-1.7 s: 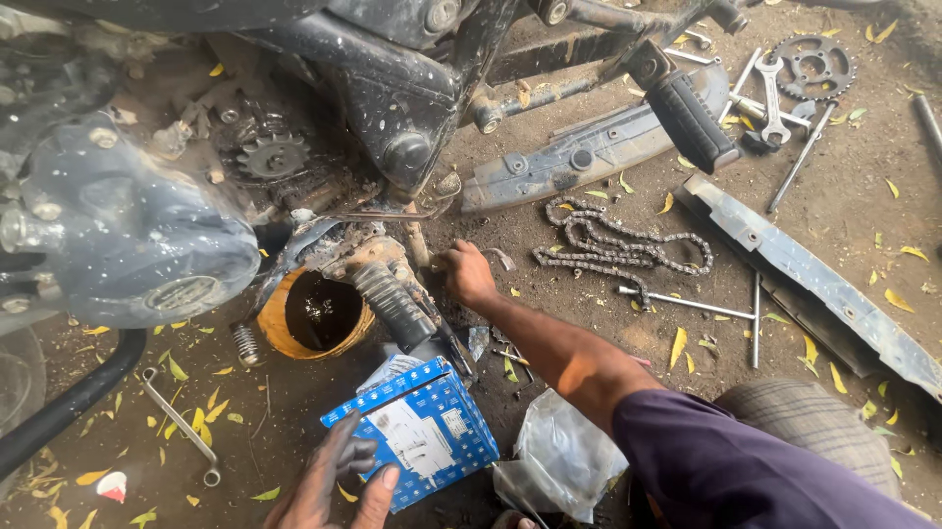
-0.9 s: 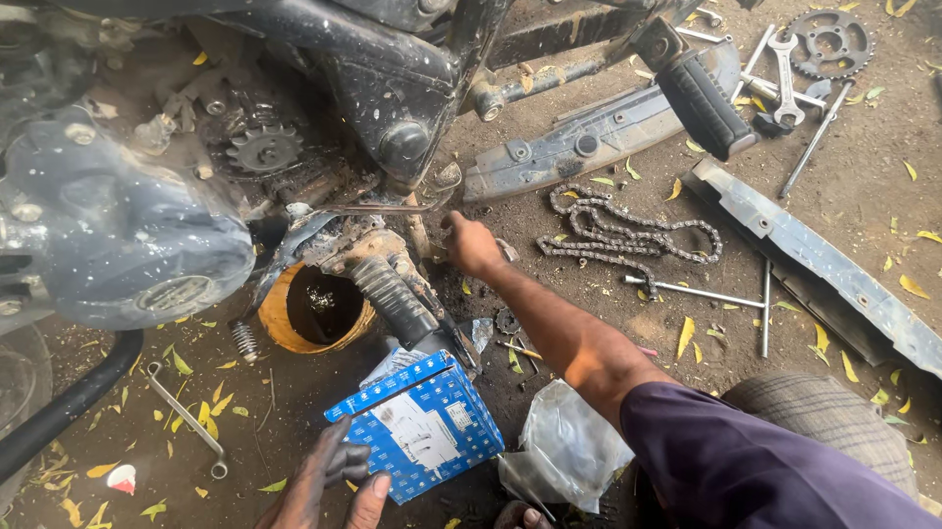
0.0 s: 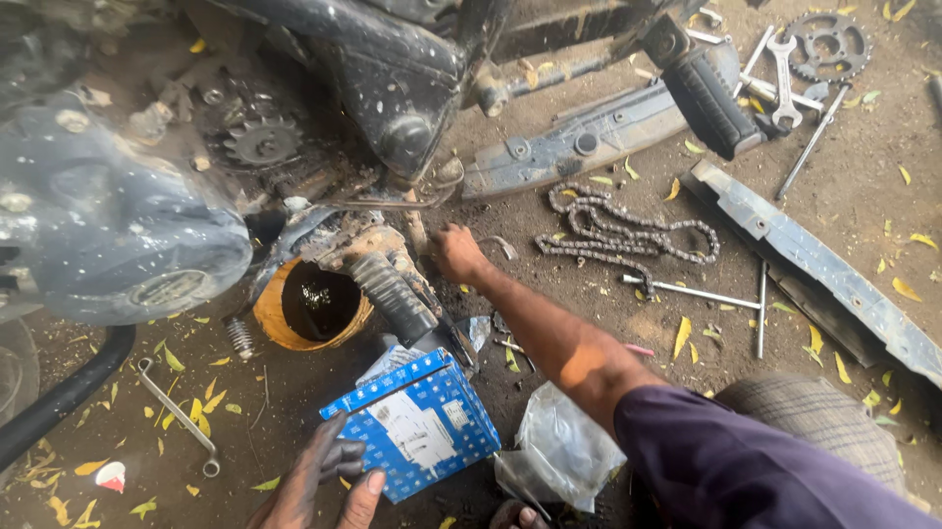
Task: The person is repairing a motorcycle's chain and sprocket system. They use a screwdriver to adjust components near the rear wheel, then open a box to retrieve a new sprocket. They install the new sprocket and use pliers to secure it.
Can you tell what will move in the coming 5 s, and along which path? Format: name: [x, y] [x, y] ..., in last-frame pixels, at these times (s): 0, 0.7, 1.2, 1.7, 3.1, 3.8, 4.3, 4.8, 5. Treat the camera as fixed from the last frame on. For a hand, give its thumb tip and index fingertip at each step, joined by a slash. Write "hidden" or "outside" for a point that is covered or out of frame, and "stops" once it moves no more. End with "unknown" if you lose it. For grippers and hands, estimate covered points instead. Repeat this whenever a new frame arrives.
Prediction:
left hand: [371, 470]/[331, 411] [369, 463]/[336, 407] [364, 468]/[327, 414] [427, 320]/[386, 266] [295, 125]/[270, 141] [294, 130]/[267, 139] [288, 138]/[259, 135] [265, 147]/[256, 131] [276, 157]/[258, 134]
right hand: [431, 251]/[430, 247] [440, 258]/[439, 256] [450, 225]/[453, 223] [448, 263]/[451, 258] [658, 335]/[652, 329] [674, 364]/[662, 351] [683, 372]/[676, 348] [709, 371]/[701, 346] [718, 378]/[717, 353]

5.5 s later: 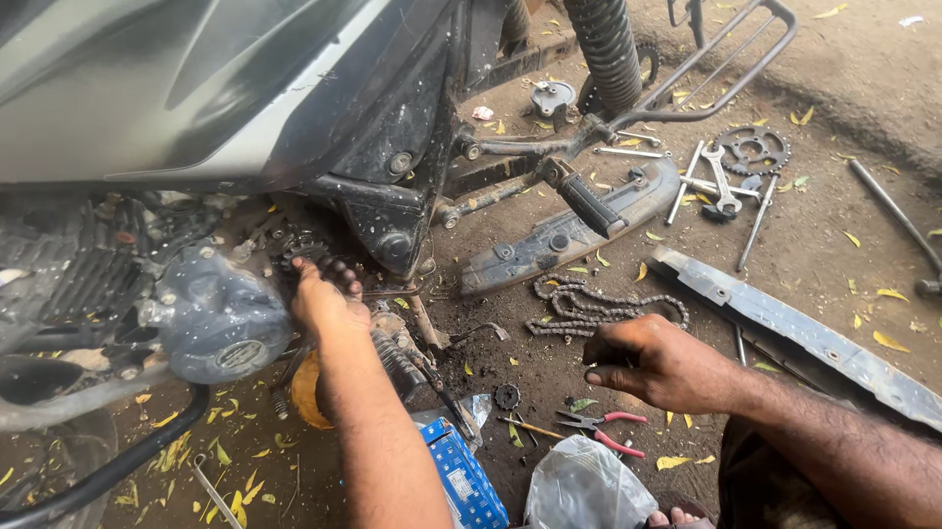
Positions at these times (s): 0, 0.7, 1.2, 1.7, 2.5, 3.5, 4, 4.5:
green-handled screwdriver: [542, 431] [542, 431] [542, 431] [542, 431] [544, 430] [361, 304] [361, 299] [378, 304]
left hand: [296, 257]/[325, 263] [300, 251]/[317, 252] [302, 248]/[309, 249] [291, 247]/[303, 248] [284, 259]/[282, 250] [325, 274]/[335, 266] [319, 275]/[334, 265] [325, 271]/[347, 269]
right hand: [590, 384]/[591, 367] [586, 383]/[585, 363] [588, 388]/[586, 367] [584, 385]/[584, 367] [565, 434]/[568, 433] [390, 329]/[379, 307] [397, 323]/[384, 300] [464, 286]/[460, 287]

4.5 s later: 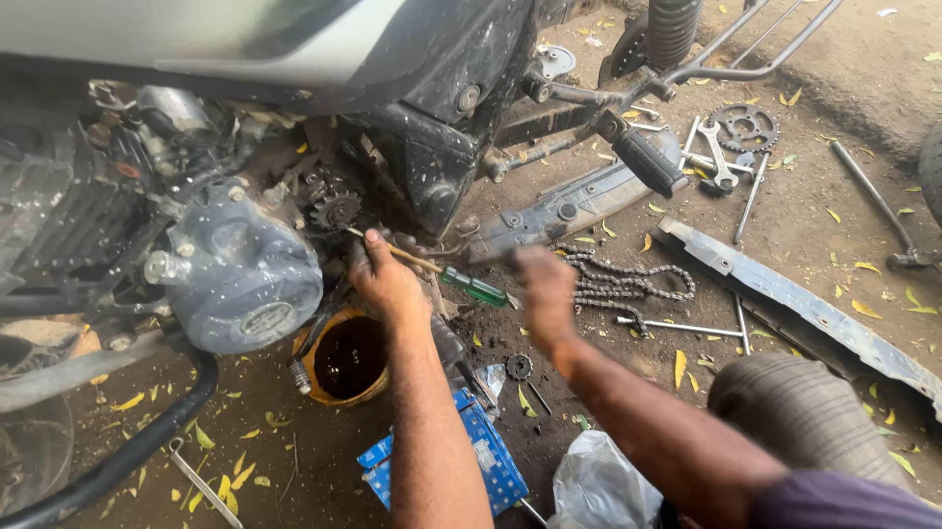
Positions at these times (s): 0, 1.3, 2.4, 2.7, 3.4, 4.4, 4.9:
green-handled screwdriver: [434, 269] [436, 272] [426, 262] [442, 267] [418, 265] [416, 256] hidden
left hand: [369, 231]/[391, 231] [343, 213]/[370, 207] [343, 213]/[356, 211] [358, 194]/[356, 193] [329, 225]/[352, 218] [360, 222]/[367, 214] [336, 215]/[305, 189]
right hand: [523, 252]/[513, 254] [470, 316]/[457, 275] [462, 293]/[448, 261] [463, 285]/[449, 261] [456, 296]/[440, 269] [446, 280]/[453, 253] [288, 242]/[234, 218]

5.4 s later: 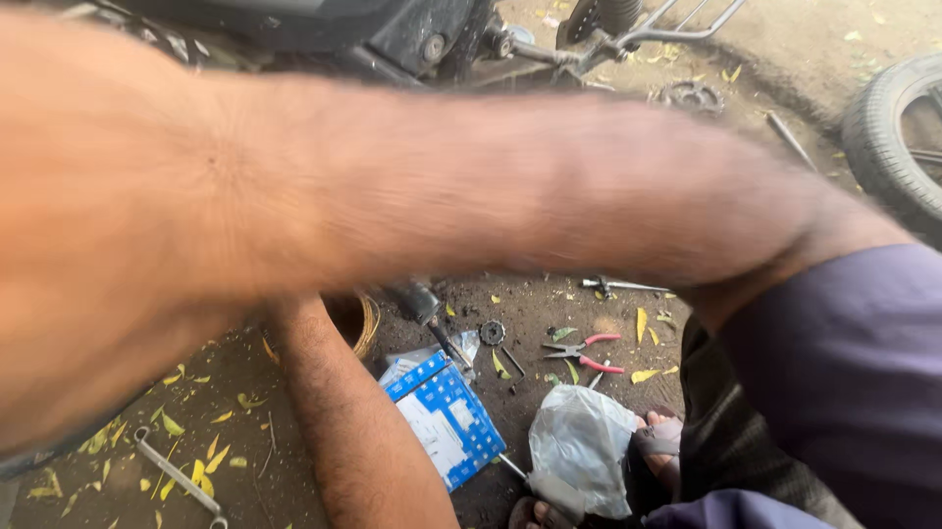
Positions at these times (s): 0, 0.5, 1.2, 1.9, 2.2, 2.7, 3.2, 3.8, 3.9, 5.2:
green-handled screwdriver: hidden hidden [404, 223] [404, 227] [402, 230] [404, 230] [515, 282] [622, 332] stops
left hand: [289, 171]/[266, 155] [300, 180]/[291, 159] [333, 208]/[338, 200] [321, 210]/[351, 211] [328, 208]/[360, 214] [323, 204]/[339, 193] [312, 184]/[318, 177] [437, 194]/[427, 187] [454, 240]/[432, 238] [500, 304]/[487, 298]
right hand: [144, 253]/[142, 219] [187, 227]/[214, 219] [426, 252]/[405, 229] [465, 218]/[445, 230] [449, 228]/[433, 238] [415, 255]/[396, 248] [495, 275]/[493, 263] [502, 365]/[503, 359] [497, 369]/[494, 364] [508, 360]/[513, 352]

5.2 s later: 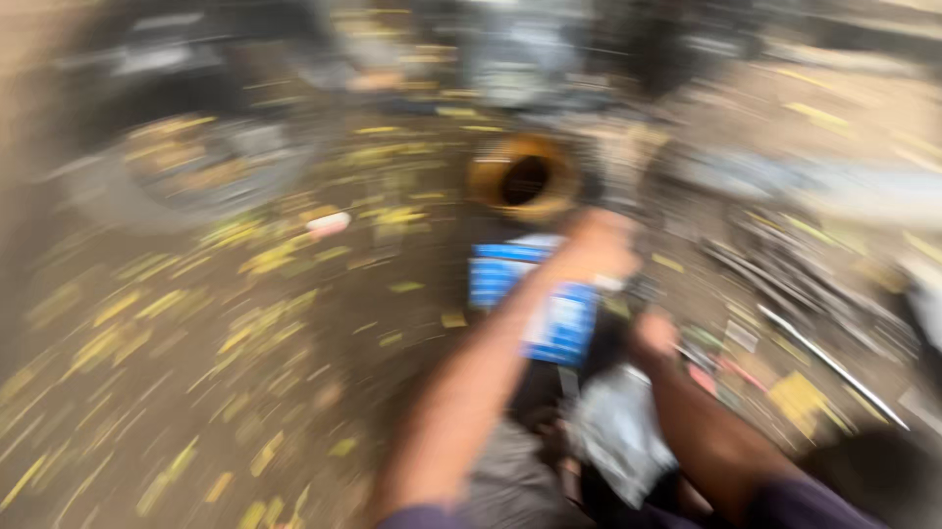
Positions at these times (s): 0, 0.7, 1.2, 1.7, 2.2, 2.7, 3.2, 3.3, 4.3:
thin dark metal rod: hidden hidden [626, 140] [596, 176] [596, 183] [591, 185] [585, 186] [585, 175] [582, 39]
left hand: [660, 249]/[653, 238] [542, 187]/[543, 179] [576, 157]/[580, 148] [575, 158]/[584, 155] [579, 165]/[584, 176] [585, 179]/[589, 190] [575, 153]/[584, 165] [559, 126]/[571, 136] [564, 71]/[576, 93]
right hand: [634, 323]/[645, 322] [653, 299]/[662, 299] [642, 173]/[648, 153] [621, 197]/[627, 183] [618, 223]/[627, 191] [610, 240]/[621, 220] [592, 203]/[595, 201] [589, 155]/[590, 156] [574, 61]/[570, 73]

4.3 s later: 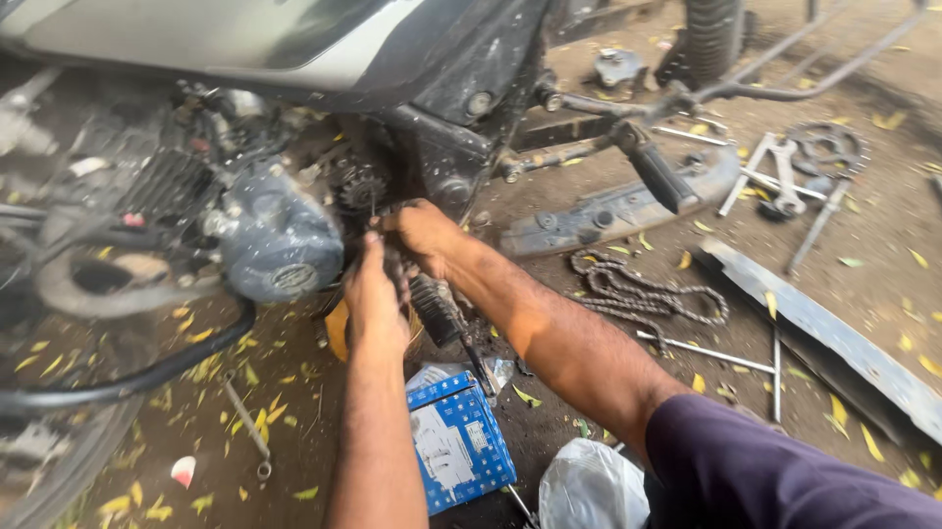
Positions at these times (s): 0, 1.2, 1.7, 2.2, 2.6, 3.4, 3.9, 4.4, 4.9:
thin dark metal rod: [374, 210] [379, 217] [378, 219] [381, 222] [387, 221] [381, 223] [388, 224] [384, 226] [377, 206]
left hand: [372, 237]/[391, 251] [388, 225]/[397, 236] [377, 231]/[386, 240] [371, 228]/[398, 242] [405, 240]/[393, 242] [371, 231]/[387, 237] [370, 227]/[398, 240] [372, 235]/[389, 248] [372, 208]/[388, 227]
right hand: [377, 222]/[379, 234] [382, 205]/[386, 225] [380, 202]/[376, 217] [383, 208]/[380, 223] [386, 201]/[381, 207] [377, 195]/[372, 212] [379, 195]/[374, 213] [378, 194]/[380, 216] [377, 184]/[370, 202]

